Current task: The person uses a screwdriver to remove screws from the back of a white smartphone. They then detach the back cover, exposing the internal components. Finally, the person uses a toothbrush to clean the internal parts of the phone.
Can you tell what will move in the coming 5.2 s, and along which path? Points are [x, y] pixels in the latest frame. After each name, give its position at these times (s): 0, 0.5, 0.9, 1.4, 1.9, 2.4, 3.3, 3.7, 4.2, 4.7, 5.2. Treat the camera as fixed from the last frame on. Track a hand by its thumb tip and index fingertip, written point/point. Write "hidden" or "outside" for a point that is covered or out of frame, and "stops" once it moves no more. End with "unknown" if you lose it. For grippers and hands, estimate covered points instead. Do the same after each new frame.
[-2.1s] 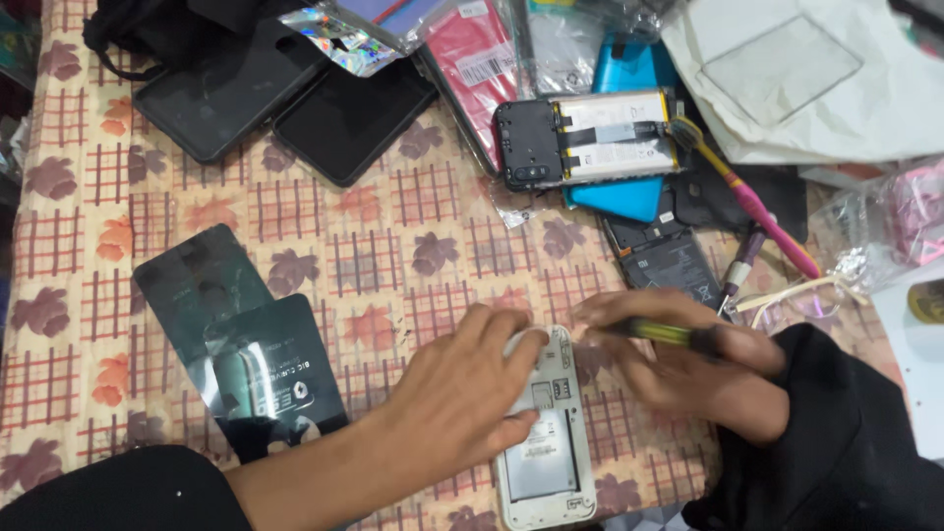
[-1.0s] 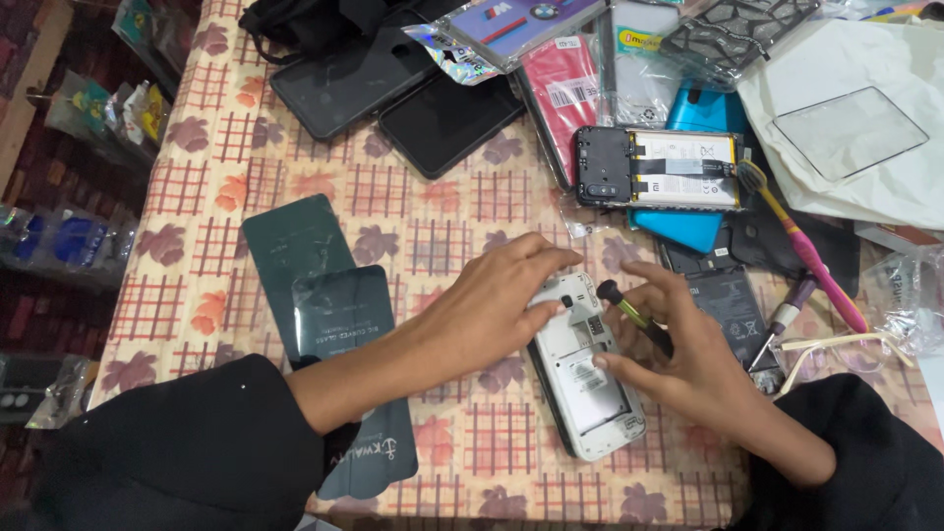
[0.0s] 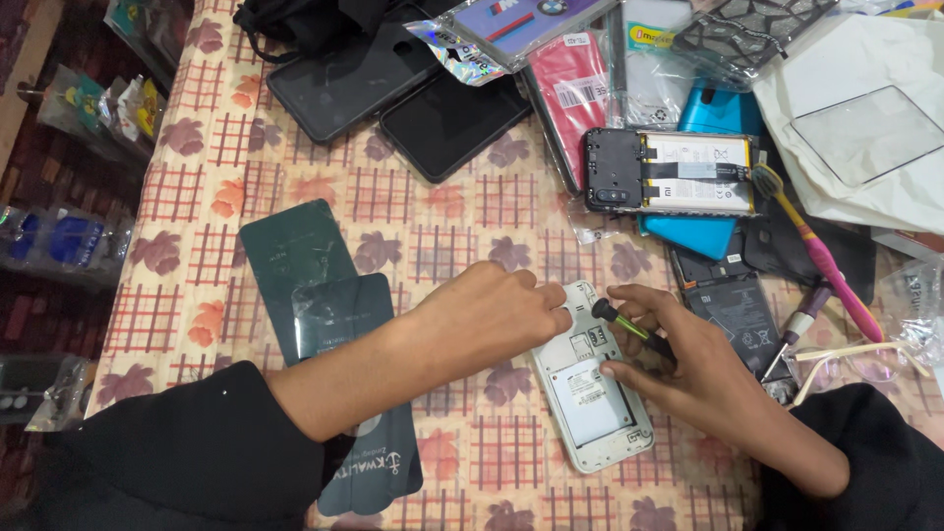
green and black screwdriver: [634, 329] [634, 341] [663, 375] [682, 371] [684, 341] [689, 324] [711, 302] [681, 326] [661, 341] [666, 329] [661, 320]
white phone back frame: [590, 378] [593, 378] [609, 375] [621, 371] [597, 369] [615, 386] [629, 350] [600, 375] [591, 381] [586, 374] [589, 371]
copper-backed phone display: hidden hidden [574, 421] [579, 408] [555, 329] [554, 361] [440, 137] stops
black phone chassis with white label: [588, 383] [591, 384] [609, 383] [621, 380] [592, 382] [613, 396] [621, 362] [595, 386] [587, 392] stops
left hand: [525, 324]/[536, 323] [518, 324]/[556, 312] [530, 336]/[570, 277] [542, 335]/[589, 259] [564, 311]/[588, 254] [563, 325]/[594, 286] [412, 138]/[400, 81] [594, 376]/[585, 313] [584, 393]/[578, 318] [584, 382]/[562, 304] [578, 375]/[549, 328]
right hand: [609, 368]/[615, 288] [609, 372]/[631, 289] [630, 368]/[651, 313] [649, 353]/[669, 330] [629, 366]/[642, 295] [661, 345]/[644, 329] [674, 323]/[670, 295] [627, 364]/[638, 319] [602, 391]/[631, 330] [599, 382]/[630, 338] [597, 377]/[632, 352]

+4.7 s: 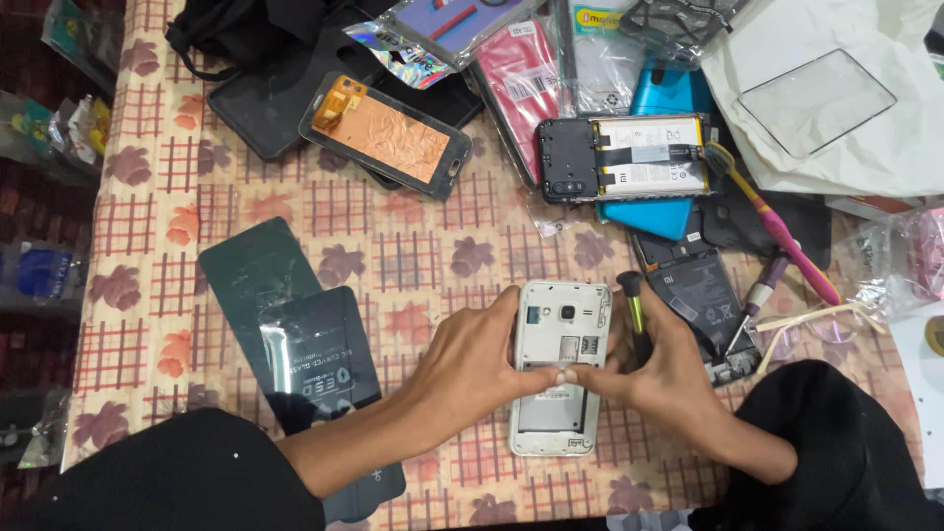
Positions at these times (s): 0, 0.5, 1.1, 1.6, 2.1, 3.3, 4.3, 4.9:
green and black screwdriver: [637, 314] [632, 306] [625, 288] [644, 297] [580, 290] [667, 253] [622, 252] [625, 241]
white phone back frame: [559, 367] [562, 364] [568, 353] [567, 357] [497, 359] [341, 233] [319, 226] [301, 229]
black phone chassis with white label: [555, 382] [557, 380] [563, 372] [559, 370] [534, 358] stops
left hand: [555, 377]/[530, 298] [550, 370]/[518, 323] [549, 359]/[527, 298] [546, 360]/[507, 255] [494, 253]/[527, 264] [415, 303]/[408, 298] [386, 287]/[388, 282] [371, 292]/[380, 280]
right hand: [573, 373]/[603, 326] [571, 369]/[606, 340] [585, 351]/[608, 310] [597, 338]/[615, 315] [541, 330]/[537, 299] [624, 286]/[644, 247] [616, 278]/[631, 206] [628, 262]/[617, 210]

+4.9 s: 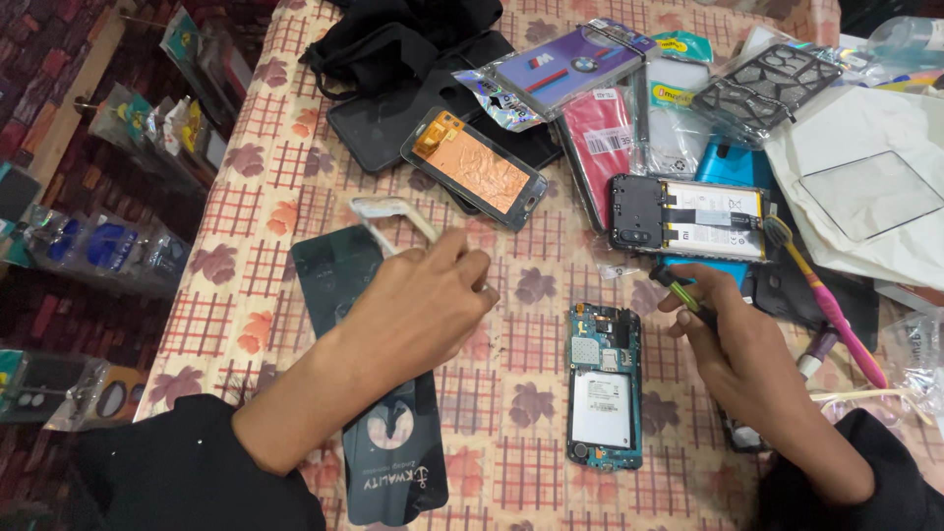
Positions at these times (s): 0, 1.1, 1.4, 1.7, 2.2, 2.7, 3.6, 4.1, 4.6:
green and black screwdriver: [687, 298] [682, 299] [682, 300] [683, 302] [700, 314] [686, 315] [581, 294] [466, 317] [543, 378]
white phone back frame: [413, 243] [436, 269] [441, 269] [445, 270] [450, 289] [453, 286] [461, 268] [386, 191] [408, 211]
left hand: [462, 308]/[470, 298] [514, 296]/[505, 299] [511, 294]/[509, 303] [515, 301]/[523, 302] [501, 322]/[517, 300] [512, 317]/[516, 304] [494, 260]/[492, 234] [346, 136]/[345, 122] [375, 163]/[350, 127]
right hand: [688, 318]/[683, 270] [681, 322]/[678, 274] [682, 323]/[677, 274] [680, 324]/[680, 273] [691, 329]/[697, 286] [663, 330]/[646, 316] [563, 311]/[551, 303] [498, 328]/[455, 304] [557, 373]/[533, 369]

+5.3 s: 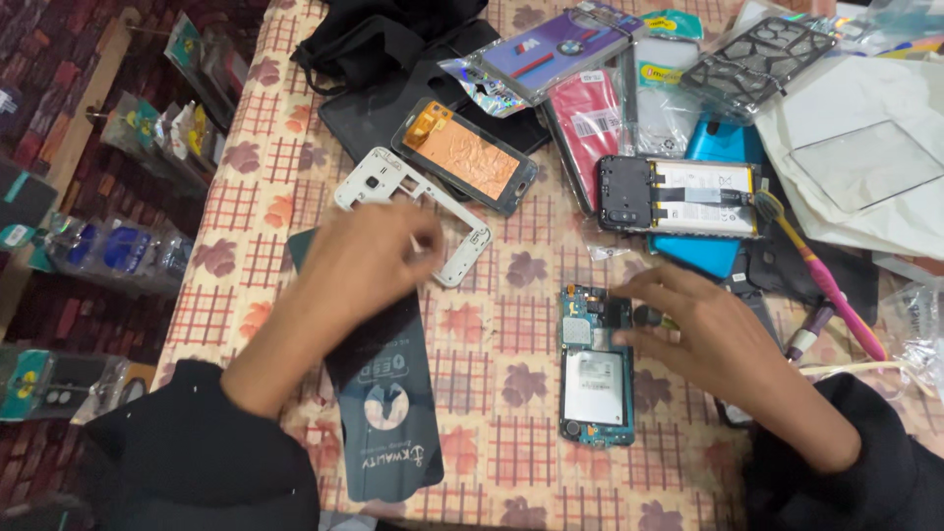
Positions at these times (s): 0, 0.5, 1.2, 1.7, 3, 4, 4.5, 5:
green and black screwdriver: [664, 320] [657, 348] [655, 357] [645, 462] [618, 446] [739, 389] [751, 321] [784, 366]
blue phone motherboard: [597, 329] [597, 329] [597, 329] [597, 329] [610, 319] [764, 277] [766, 292] [760, 286]
left hand: [430, 260]/[426, 251] [431, 316]/[429, 315] [474, 328]/[458, 319] [554, 386]/[533, 355] [550, 430]/[571, 398] [549, 440]/[562, 401] stops
right hand: [617, 340]/[615, 291] [622, 361]/[620, 323] [621, 355]/[627, 314] [646, 463]/[618, 420] [623, 453]/[613, 409] [712, 403]/[713, 367] [785, 324]/[752, 298] [809, 275]/[816, 264]

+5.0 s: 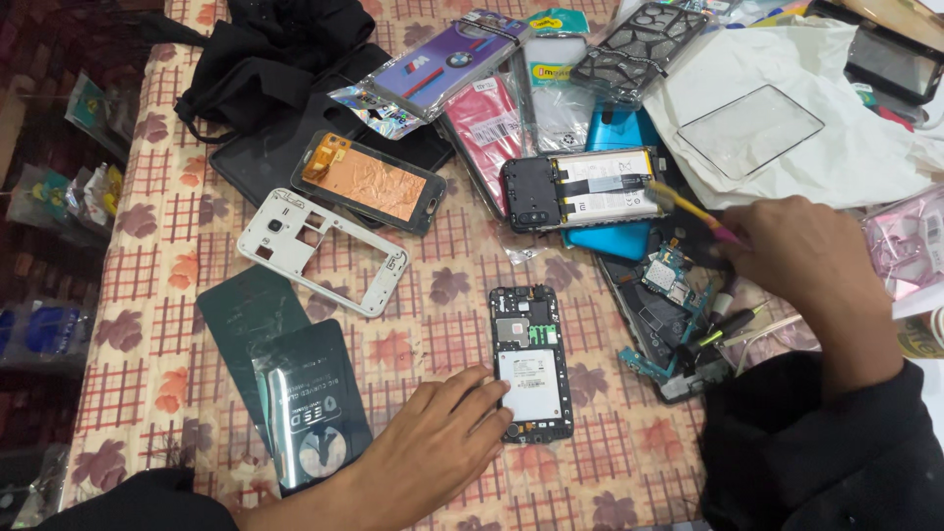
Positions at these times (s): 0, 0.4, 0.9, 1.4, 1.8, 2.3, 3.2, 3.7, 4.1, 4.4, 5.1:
blue phone motherboard: [671, 283] [671, 283] [671, 283] [671, 283] [671, 283] [671, 283] [671, 283] [671, 283] [671, 283] [654, 272] [592, 273]
pink and yellow toothbrush: [726, 236] [590, 330] [614, 315] [635, 327] [630, 392] [597, 398] [590, 281] [680, 293] [681, 255] [674, 259] [661, 307]
right hand: [720, 245]/[726, 233] [618, 352]/[587, 321] [639, 334]/[610, 310] [681, 342]/[662, 333] [663, 392]/[624, 389] [647, 382]/[604, 389] [624, 294]/[613, 316] [686, 332]/[691, 295] [678, 308]/[716, 270] [684, 309]/[708, 273] [610, 308]/[611, 237]

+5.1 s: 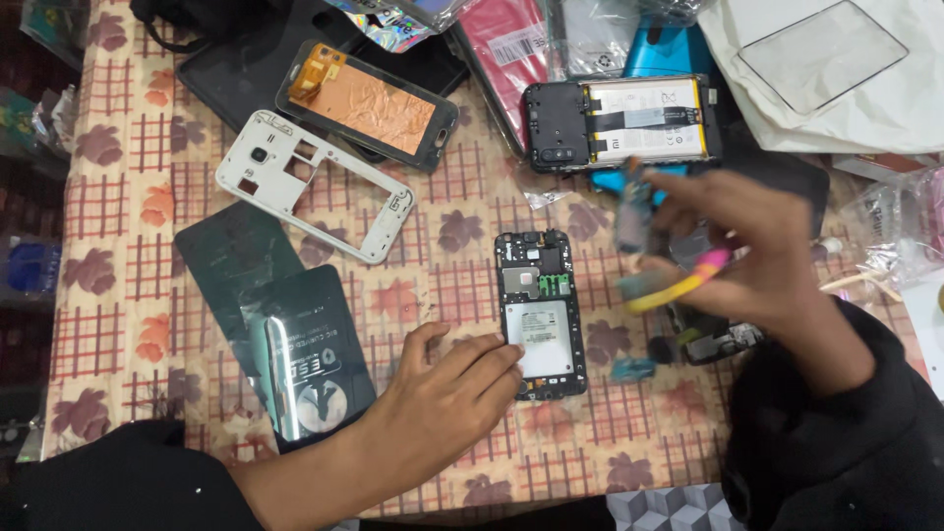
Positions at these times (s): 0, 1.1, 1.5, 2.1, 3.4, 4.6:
blue phone motherboard: [637, 229] [556, 288] [546, 286] [537, 281] stops
pink and yellow toothbrush: [708, 267] [619, 345] [595, 343] [583, 340] [612, 239] [623, 239]
left hand: [491, 400]/[506, 378] [487, 412]/[509, 378] [482, 420]/[511, 383] [487, 411]/[515, 380] [525, 471]/[532, 393] [520, 473]/[535, 391]
right hand: [641, 264]/[650, 180] [582, 321]/[574, 283] [571, 319]/[560, 283] [560, 315]/[547, 284] [645, 260]/[624, 250] [622, 265]/[606, 239]

